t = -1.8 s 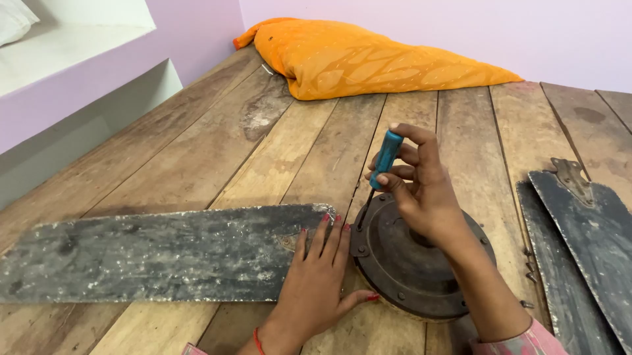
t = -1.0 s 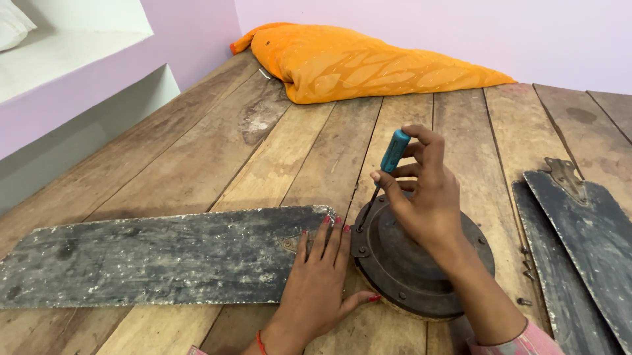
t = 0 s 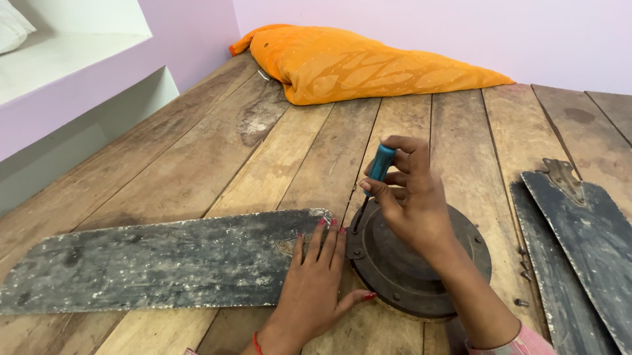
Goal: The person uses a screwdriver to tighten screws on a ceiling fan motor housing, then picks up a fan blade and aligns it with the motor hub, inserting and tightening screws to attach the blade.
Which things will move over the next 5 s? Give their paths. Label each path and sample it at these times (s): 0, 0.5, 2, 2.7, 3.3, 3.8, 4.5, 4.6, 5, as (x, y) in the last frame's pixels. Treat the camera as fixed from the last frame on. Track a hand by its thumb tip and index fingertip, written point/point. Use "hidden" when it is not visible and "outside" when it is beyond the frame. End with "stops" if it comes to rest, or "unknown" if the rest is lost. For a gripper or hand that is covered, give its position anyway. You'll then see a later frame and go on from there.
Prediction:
teal-handled screwdriver: (373, 183) (363, 190) (373, 183) (363, 185) (371, 184) (367, 186) (373, 187) (375, 184) (369, 189)
left hand: (370, 294)/(336, 234) (372, 295)/(337, 231) (345, 293)/(342, 238) (340, 297)/(342, 240) (350, 296)/(342, 236) stops
right hand: (366, 179)/(388, 145) (363, 189)/(364, 152) (352, 182)/(388, 137) (353, 188)/(364, 140) (352, 180)/(380, 147) (354, 181)/(368, 144) (370, 171)/(380, 146) (375, 170)/(384, 143) (357, 177)/(376, 152)

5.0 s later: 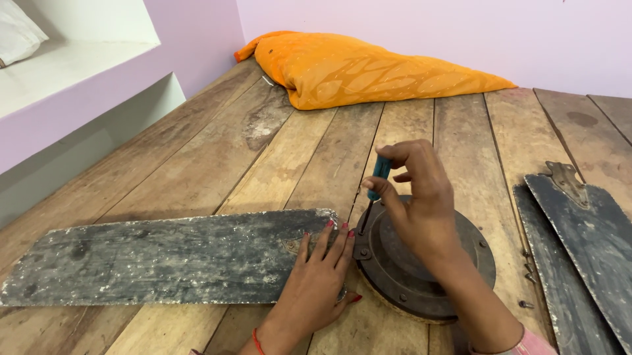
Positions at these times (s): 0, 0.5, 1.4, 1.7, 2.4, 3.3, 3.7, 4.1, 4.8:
teal-handled screwdriver: (376, 188) (374, 185) (372, 182) (379, 186) (384, 171) (395, 214) stops
right hand: (364, 177)/(383, 152) (371, 175)/(380, 150) (367, 176)/(378, 148) (375, 171)/(391, 153) (379, 164)/(396, 128) (359, 226)/(361, 220) (360, 226)/(356, 220) (365, 224)/(363, 220) (363, 224)/(361, 221)

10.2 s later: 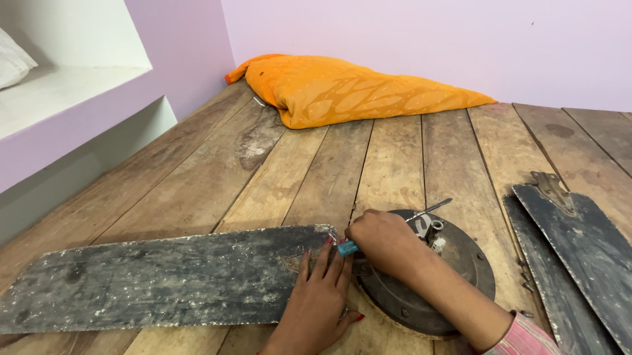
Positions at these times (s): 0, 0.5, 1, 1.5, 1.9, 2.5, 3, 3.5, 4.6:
teal-handled screwdriver: (388, 228) (392, 227) (397, 216) (530, 223) (579, 289) (577, 275) (535, 254) (438, 253) (379, 212)
right hand: (360, 242)/(358, 240) (363, 240)/(360, 237) (370, 229)/(355, 223) (490, 228)/(468, 217) (529, 294)/(523, 286) (519, 277)/(514, 271) (469, 261)/(465, 249) (383, 271)/(382, 251) (367, 186)/(359, 183)

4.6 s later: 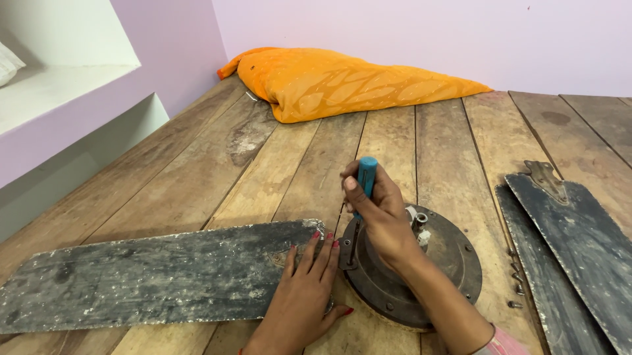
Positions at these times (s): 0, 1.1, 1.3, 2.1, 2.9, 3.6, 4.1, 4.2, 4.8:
teal-handled screwdriver: (360, 205) (364, 199) (364, 198) (350, 210) (357, 202) (331, 214) (353, 200) (351, 202) (347, 209)
right hand: (348, 180)/(341, 177) (341, 199)/(361, 148) (341, 200)/(358, 151) (341, 204)/(336, 160) (339, 201)/(352, 154) (325, 214)/(307, 177) (333, 196)/(347, 155) (335, 198)/(345, 155) (346, 201)/(332, 167)

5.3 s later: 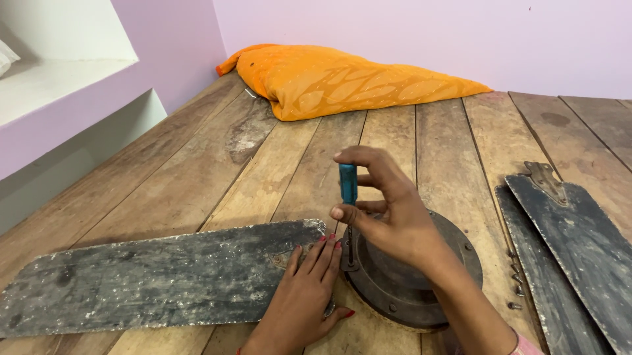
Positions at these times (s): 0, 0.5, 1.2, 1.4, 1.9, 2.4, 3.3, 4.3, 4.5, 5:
teal-handled screwdriver: (350, 207) (352, 211) (351, 216) (350, 211) (350, 216) (369, 203) (361, 207) (348, 211) (339, 217) (356, 203)
right hand: (334, 207)/(335, 162) (348, 194)/(342, 172) (342, 192)/(344, 180) (350, 189)/(347, 170) (339, 196)/(344, 177) (372, 178)/(379, 153) (363, 186)/(363, 163) (352, 201)/(340, 173) (342, 207)/(323, 185) (354, 188)/(359, 164)

